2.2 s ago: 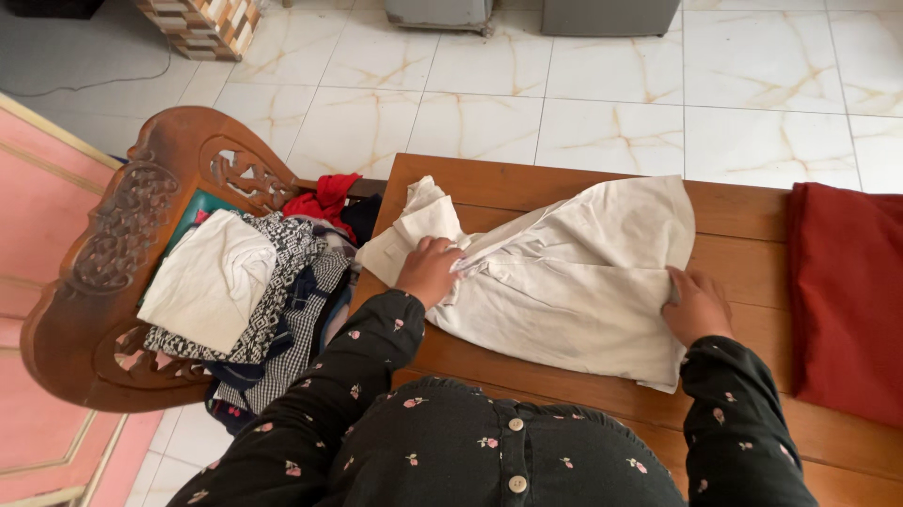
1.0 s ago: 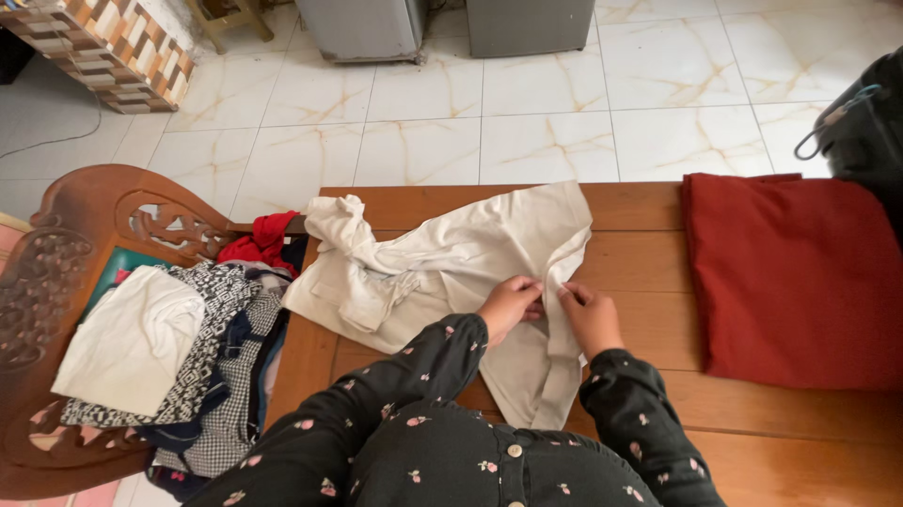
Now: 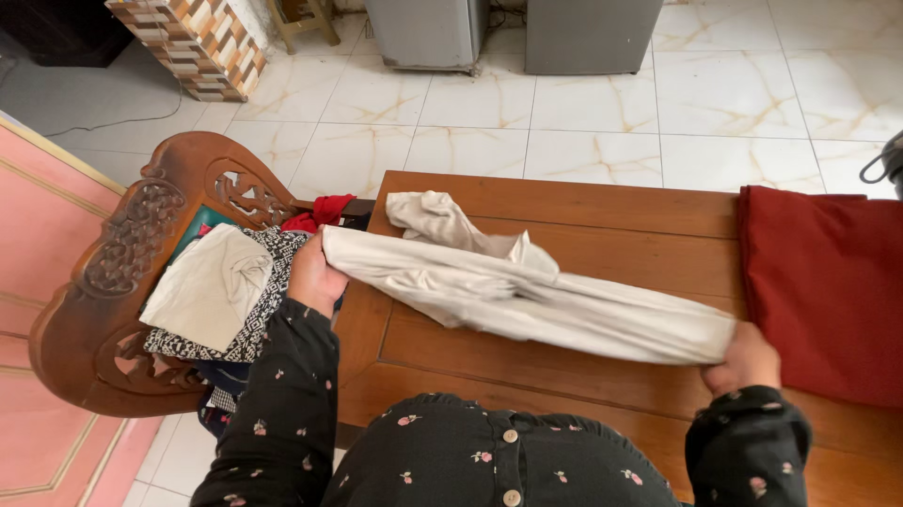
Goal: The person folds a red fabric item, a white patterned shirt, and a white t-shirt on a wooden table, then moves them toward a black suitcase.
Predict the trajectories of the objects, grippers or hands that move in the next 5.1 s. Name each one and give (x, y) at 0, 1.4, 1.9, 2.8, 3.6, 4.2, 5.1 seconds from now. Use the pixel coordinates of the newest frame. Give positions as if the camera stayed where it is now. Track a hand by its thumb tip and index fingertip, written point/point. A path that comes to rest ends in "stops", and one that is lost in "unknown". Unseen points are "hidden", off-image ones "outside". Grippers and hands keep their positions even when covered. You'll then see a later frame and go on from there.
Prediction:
off-white t-shirt with leaf print: (508, 289) (480, 329) (468, 324) (480, 311) (477, 325) (499, 307) (514, 333)
left hand: (323, 229)/(340, 226) (436, 289)/(449, 280) (368, 248)/(380, 245) (435, 329)/(427, 323) (473, 303)/(491, 301) (391, 263)/(442, 243) (460, 325)/(495, 335)
right hand: (734, 328)/(712, 309) (529, 308)/(528, 280) (546, 411)/(534, 384) (567, 238)/(543, 241) (497, 306)/(487, 286) (569, 319)/(574, 309) (587, 244)/(555, 245)

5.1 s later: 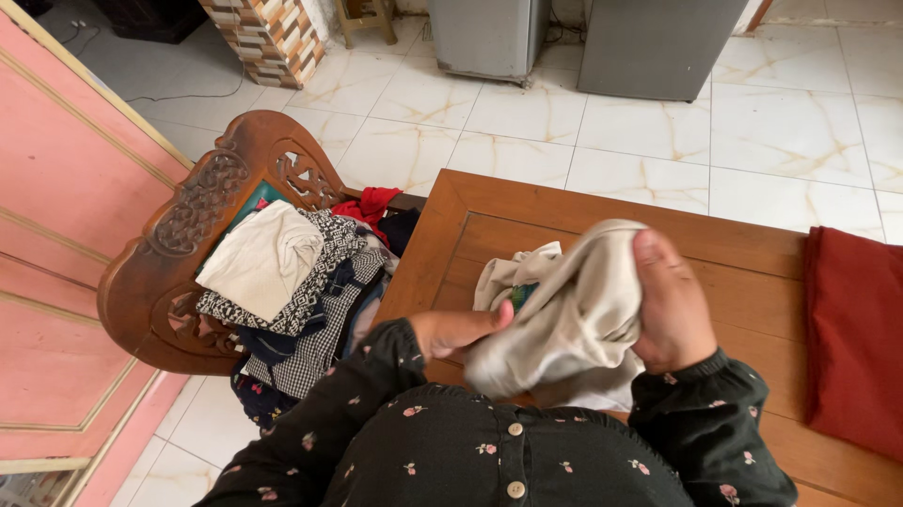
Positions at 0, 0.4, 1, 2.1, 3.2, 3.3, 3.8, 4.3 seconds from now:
off-white t-shirt with leaf print: (567, 321) (548, 324) (553, 320) (541, 324) (546, 199) (548, 190) (590, 309) (526, 302)
left hand: (513, 306)/(541, 324) (498, 265)/(494, 278) (491, 300)/(543, 286) (503, 267)/(535, 267) (488, 113)/(525, 68) (451, 90)/(490, 77) (566, 290)/(575, 272) (512, 206)/(525, 183)
right hand: (658, 238)/(623, 236) (604, 264)/(577, 273) (604, 253)/(600, 259) (575, 265)/(545, 279) (663, 193)/(632, 193) (718, 184)/(678, 178) (632, 199)/(618, 199) (582, 259)/(578, 251)

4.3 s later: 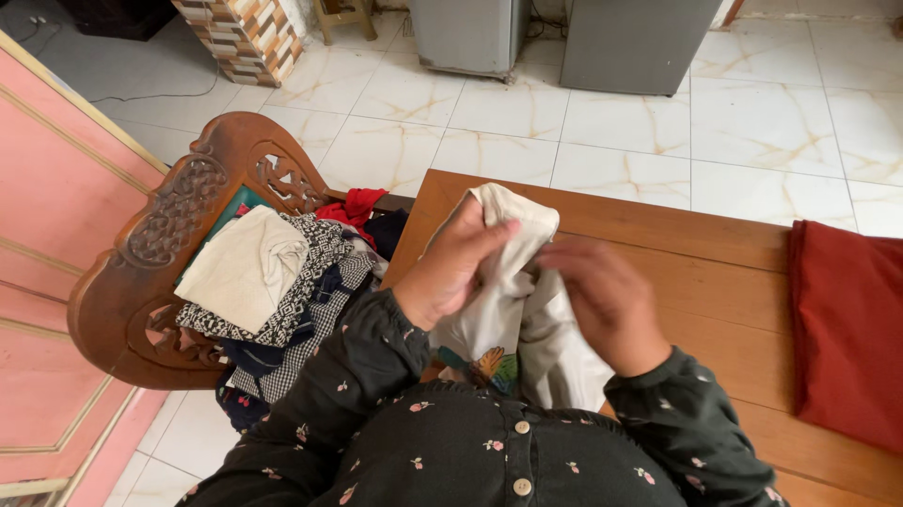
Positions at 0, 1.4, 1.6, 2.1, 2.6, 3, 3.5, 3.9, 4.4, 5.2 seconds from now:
off-white t-shirt with leaf print: (519, 310) (520, 299) (519, 287) (511, 294) (527, 304) (539, 301) (526, 317) (551, 320) (528, 291) (521, 297)
left hand: (504, 213)/(517, 189) (436, 260)/(437, 230) (440, 236)/(440, 211) (471, 269)/(478, 253) (467, 245)/(477, 254) (515, 282)/(513, 273) (402, 285)/(394, 282) (468, 286)/(465, 291) (357, 264)/(362, 261) (354, 281)/(347, 261)
right hand: (576, 266)/(572, 258) (636, 242)/(616, 251) (635, 188)/(610, 199) (552, 257)/(560, 235) (618, 327)/(620, 304) (550, 307)/(540, 304) (654, 330)/(669, 328) (682, 329)/(662, 324) (653, 290)/(654, 283) (640, 310)/(648, 304)

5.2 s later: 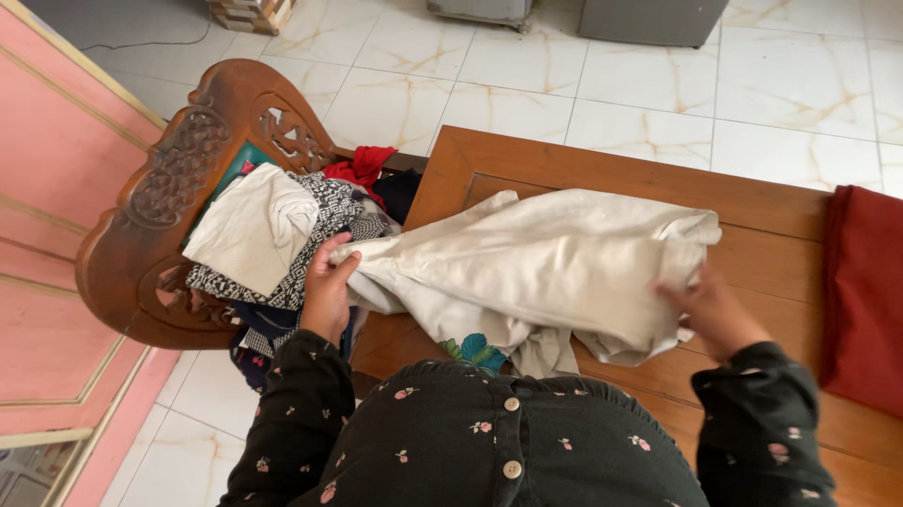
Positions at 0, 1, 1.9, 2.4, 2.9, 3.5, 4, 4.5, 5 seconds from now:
off-white t-shirt with leaf print: (536, 270) (531, 280) (520, 274) (536, 238) outside (593, 230) (614, 233) (620, 242) (628, 230)
left hand: (358, 253)/(350, 231) (336, 262)/(327, 254) (314, 222)/(319, 200) (339, 68)/(353, 85) outside (421, 289)/(444, 284) (419, 255)/(397, 246) (412, 247)/(417, 255) (422, 181)/(441, 188)
right hand: (663, 284)/(671, 277) (597, 368)/(626, 360) (785, 319)/(781, 303) (788, 239)/(776, 177) outside (771, 327)/(790, 319) (844, 351)/(827, 351) (822, 397)/(824, 394) (834, 334)/(817, 342)

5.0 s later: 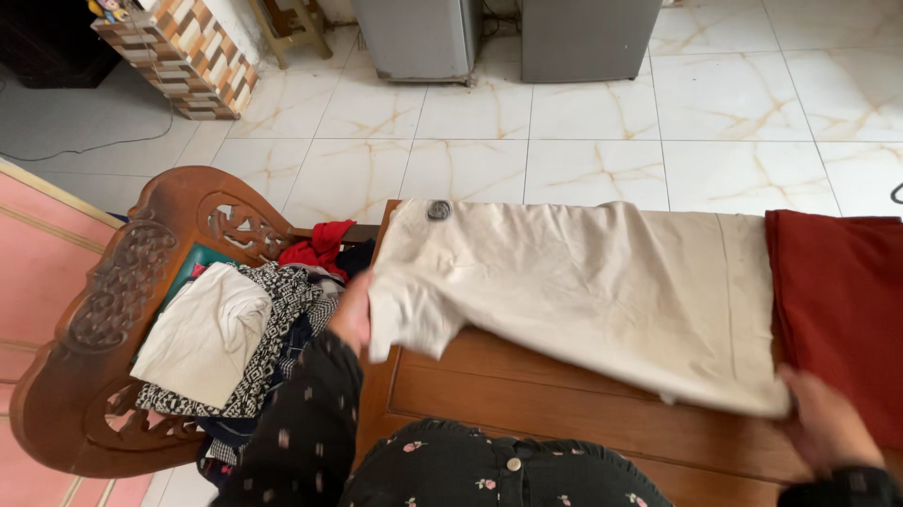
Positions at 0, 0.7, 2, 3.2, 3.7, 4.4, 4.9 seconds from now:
off-white t-shirt with leaf print: (578, 284) (555, 230) (577, 304) (565, 316) (562, 315) (562, 313) (514, 295)
left hand: (372, 266)/(393, 269) (280, 220)/(313, 209) (322, 325)/(338, 306) (479, 346)/(474, 327) (472, 370)/(465, 332) (366, 392)/(352, 385) (338, 375)/(345, 373)
right hand: (791, 365)/(780, 373) (799, 298)/(806, 291) (819, 365)/(815, 361) (722, 346)/(716, 327) (604, 367)/(617, 329) (522, 315)/(519, 286) (415, 366)/(403, 327)

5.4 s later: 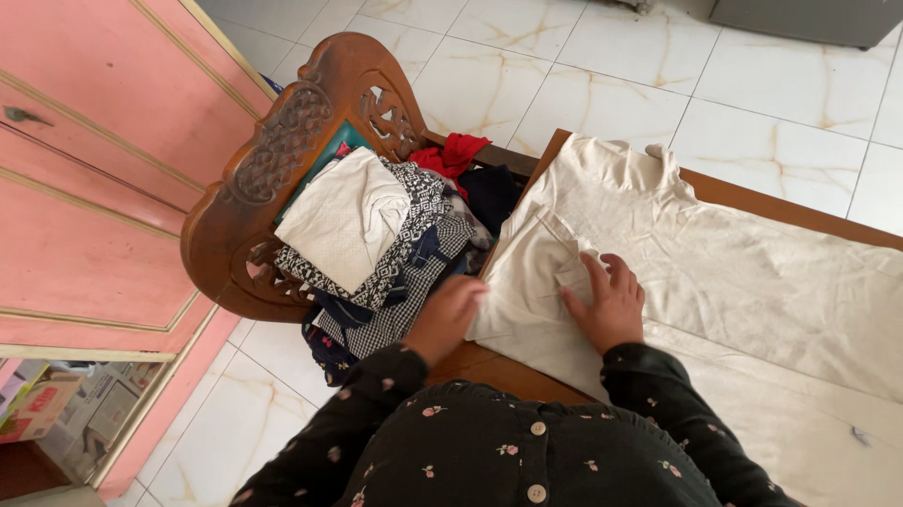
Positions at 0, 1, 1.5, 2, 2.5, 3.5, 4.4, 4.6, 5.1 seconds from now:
off-white t-shirt with leaf print: (691, 303) (717, 319) (706, 306) (714, 302) (736, 297) (719, 357) (739, 386) (720, 392) (726, 388)
left hand: (479, 300)/(484, 295) (501, 282)/(515, 258) (587, 205)/(577, 169) (617, 122)/(596, 118) (585, 111)/(582, 103) (504, 203)/(509, 189) (492, 297)/(498, 288) (478, 320)/(485, 319) (486, 328)/(486, 317)
right hand: (564, 291)/(583, 254) (579, 393)/(553, 357) (862, 313)/outside outside outside outside (606, 370)/(605, 357) (604, 390)/(603, 376) (609, 352)/(605, 338)

